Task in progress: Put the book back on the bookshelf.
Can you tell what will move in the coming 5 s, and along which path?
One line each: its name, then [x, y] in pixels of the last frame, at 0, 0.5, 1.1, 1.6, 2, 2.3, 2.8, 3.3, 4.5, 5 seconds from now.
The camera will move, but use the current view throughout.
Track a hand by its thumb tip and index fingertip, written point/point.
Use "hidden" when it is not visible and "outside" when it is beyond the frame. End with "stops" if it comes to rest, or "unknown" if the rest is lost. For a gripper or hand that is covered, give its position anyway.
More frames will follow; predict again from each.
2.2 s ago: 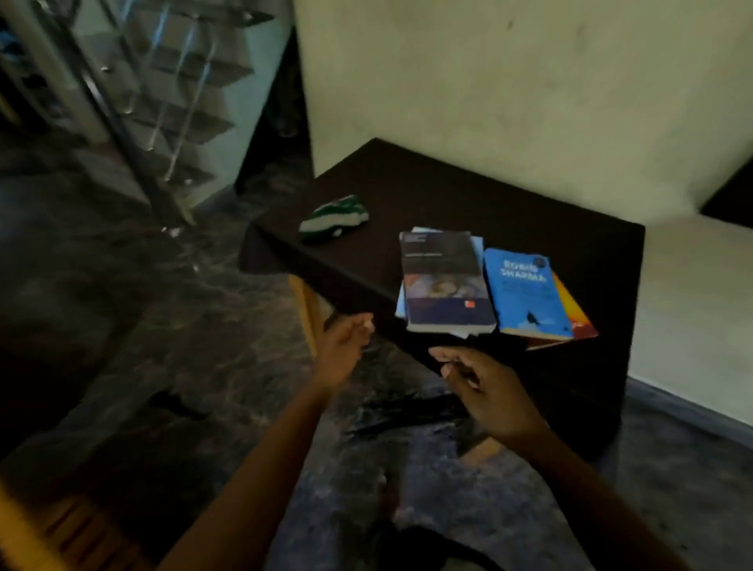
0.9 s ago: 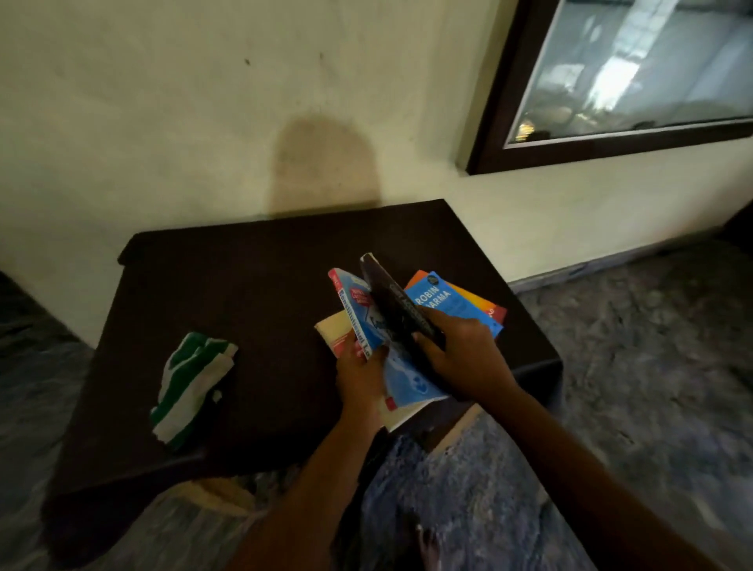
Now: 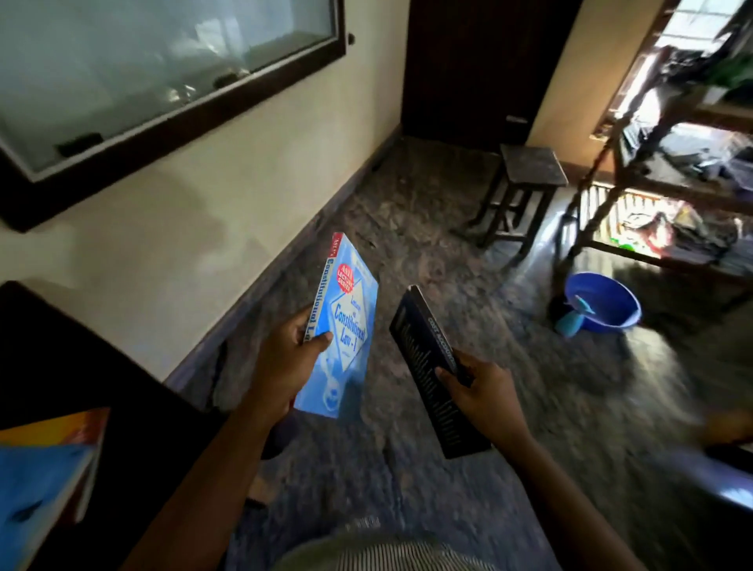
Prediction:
black paperback book: [433, 367] [483, 274] [453, 128] outside outside outside outside outside hidden hidden
light blue Constitutional Law book: [339, 327] [367, 317] [377, 141] outside outside outside outside outside hidden hidden
left hand: [343, 335]/[334, 312] [368, 312]/[358, 303] [383, 116]/[373, 109] outside outside outside outside outside [420, 196]/[414, 195] [462, 292]/[457, 302]
right hand: [447, 369]/[444, 346] [485, 278]/[482, 271] [456, 135]/[453, 132] outside outside outside outside outside [390, 169]/[385, 180] [376, 259]/[371, 268]

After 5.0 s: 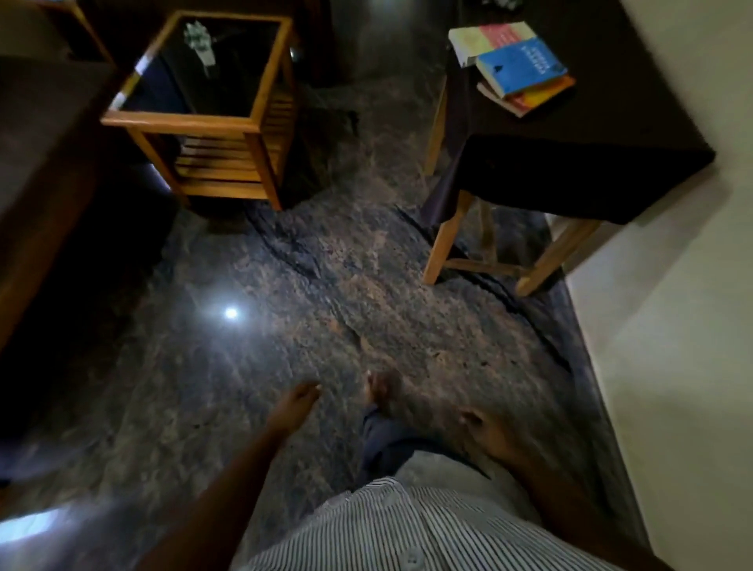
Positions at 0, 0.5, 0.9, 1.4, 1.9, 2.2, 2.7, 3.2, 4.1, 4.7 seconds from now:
yellow and red law book: [488, 40] [488, 40] [488, 40] [488, 40] [495, 38] [498, 33] [512, 22] outside [330, 200] [274, 487]
purple law book: hidden hidden hidden hidden [465, 50] [465, 50] [481, 40] outside [418, 141] [458, 418]
left hand: [316, 380]/[320, 378] [297, 213]/[305, 219] [343, 81]/[349, 88] [461, 11]/[465, 20] [485, 26]/[488, 34] [498, 23]/[492, 43] [503, 16]/[497, 37] outside [421, 132]/[451, 139] [466, 419]/[501, 441]
right hand: [462, 421]/[462, 414] [411, 233]/[410, 234] [387, 37]/[383, 33] [470, 18]/[495, 21] [478, 32]/[512, 31] [476, 32]/[512, 30] [500, 22]/[513, 30] outside [328, 200]/[328, 218] [261, 497]/[260, 516]

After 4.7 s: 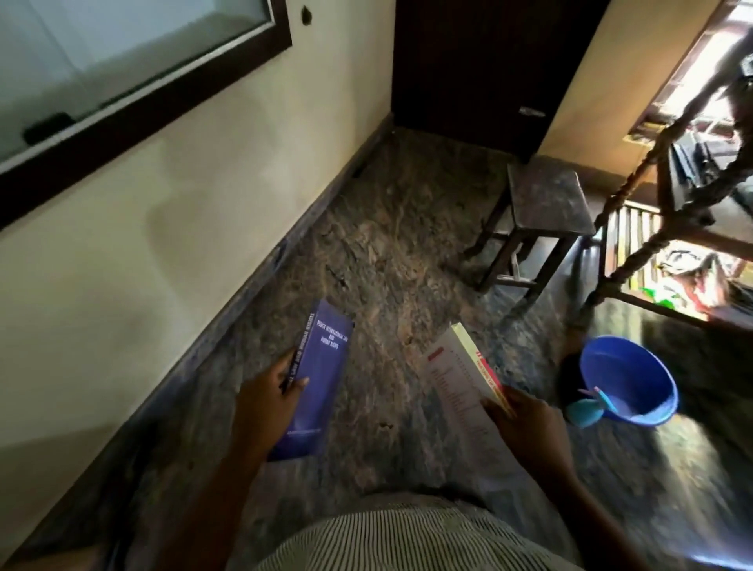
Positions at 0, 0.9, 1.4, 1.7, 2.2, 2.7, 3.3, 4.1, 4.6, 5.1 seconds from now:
yellow and red law book: [473, 400] outside outside outside outside stops
purple law book: [313, 379] outside outside outside outside outside outside stops
left hand: [309, 373]/[295, 349] outside outside outside outside outside outside [415, 433]/[407, 433] outside outside
right hand: [484, 397]/[485, 388] outside outside outside outside outside outside [331, 404]/[336, 415] [196, 523]/[206, 518] outside

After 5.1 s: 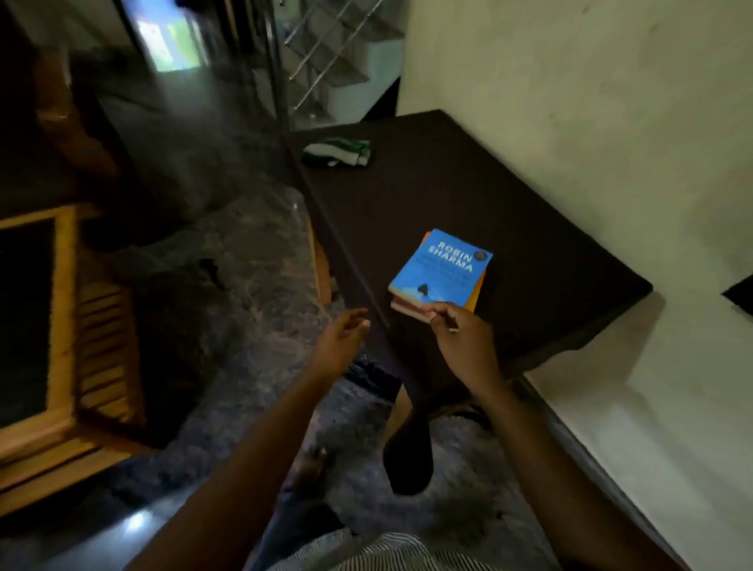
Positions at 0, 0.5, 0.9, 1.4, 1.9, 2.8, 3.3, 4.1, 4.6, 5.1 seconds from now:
blue Robin Sharma book: [441, 271] [451, 274] [468, 278] [531, 307] outside hidden hidden hidden hidden hidden
orange Alchemist book: [473, 297] [473, 297] [431, 261] [478, 279] outside hidden hidden hidden hidden hidden
left hand: [364, 316]/[369, 305] [391, 254]/[397, 252] [421, 247]/[424, 256] [468, 271]/[485, 255] outside unknown
right hand: [430, 306]/[423, 302] [404, 273]/[445, 254] [437, 266]/[465, 251] [547, 304]/[578, 301] outside unknown

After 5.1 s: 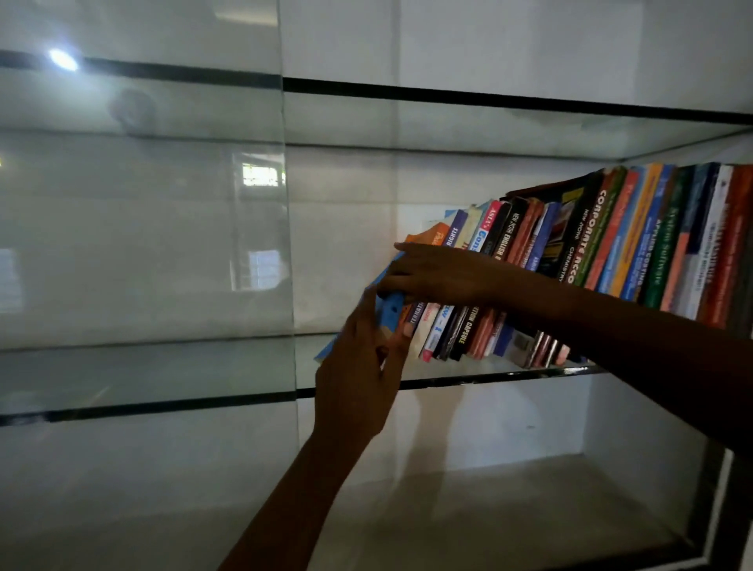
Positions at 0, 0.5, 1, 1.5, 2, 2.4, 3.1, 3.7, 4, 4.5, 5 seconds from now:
blue Robin Sharma book: [379, 306] [377, 301] [382, 288] [387, 297] stops
left hand: [408, 325]/[381, 282] [372, 335]/[366, 301] [422, 316]/[376, 299] [496, 328]/[481, 277] [523, 305]/[500, 262] [584, 303]/[567, 244] [600, 294]/[585, 241] [600, 300]/[580, 248] [603, 298]/[577, 247] [615, 300]/[582, 245] [539, 366]/[527, 299]
right hand: [396, 298]/[384, 286] [397, 281]/[384, 271] [398, 302]/[376, 276] [529, 302]/[543, 263] [541, 282]/[587, 255] [670, 281]/[703, 275] [681, 284]/[709, 276] [658, 229]/[698, 193] [666, 225]/[701, 191] [682, 218]/[722, 200] [583, 332]/[573, 303]

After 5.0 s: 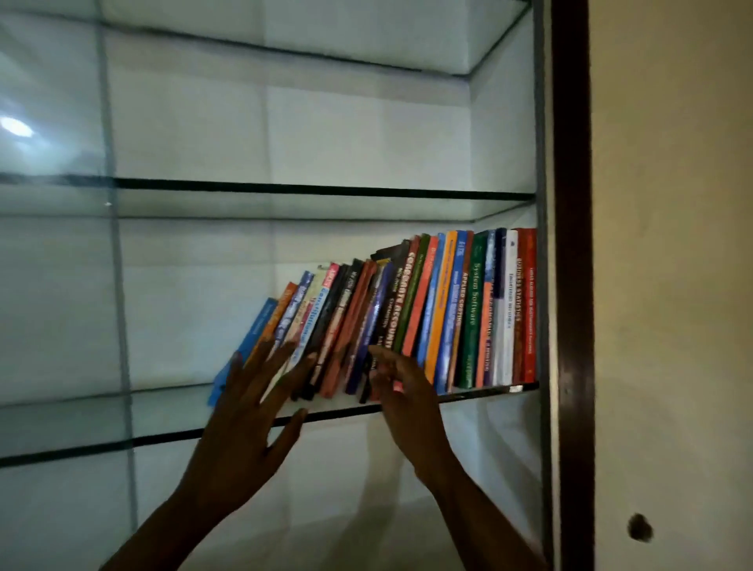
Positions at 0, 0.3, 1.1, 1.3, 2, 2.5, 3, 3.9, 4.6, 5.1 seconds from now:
black paperback book: [325, 318] [325, 318] [325, 318] [325, 318] [274, 356] [277, 356] [277, 354] [280, 359] [288, 380] [288, 380]
light blue Constitutional Law book: [311, 320] [311, 320] [311, 320] [311, 320] [264, 355] [265, 357] [264, 356] [268, 361] [274, 383] [274, 383]
yellow and red law book: [300, 316] [300, 316] hidden hidden [255, 370] [256, 372] [254, 367] [255, 371] [257, 396] [257, 396]
purple law book: [289, 312] [289, 312] [289, 312] [289, 312] [223, 377] [228, 384] [227, 375] [230, 382] [283, 281] [283, 281]
white book with red lettering: hidden hidden [342, 357] [342, 357] [342, 338] [351, 318] [324, 271] [320, 324] [339, 291] [337, 285]
left hand: [308, 405]/[308, 348] [114, 443]/[126, 387] [353, 298]/[360, 268] [358, 292]/[365, 272] [325, 282]/[335, 257] [327, 284]/[335, 247] [313, 279]/[317, 265] [319, 280]/[323, 255] [329, 312]/[336, 275] [296, 343]/[295, 298]
right hand: [371, 372]/[364, 348] [265, 368]/[251, 355] [390, 275]/[373, 261] [391, 262]/[371, 249] [348, 270]/[362, 257] [373, 256]/[382, 269] [370, 229]/[371, 230] [325, 277]/[353, 253] [322, 316]/[358, 292] [308, 326]/[331, 294]

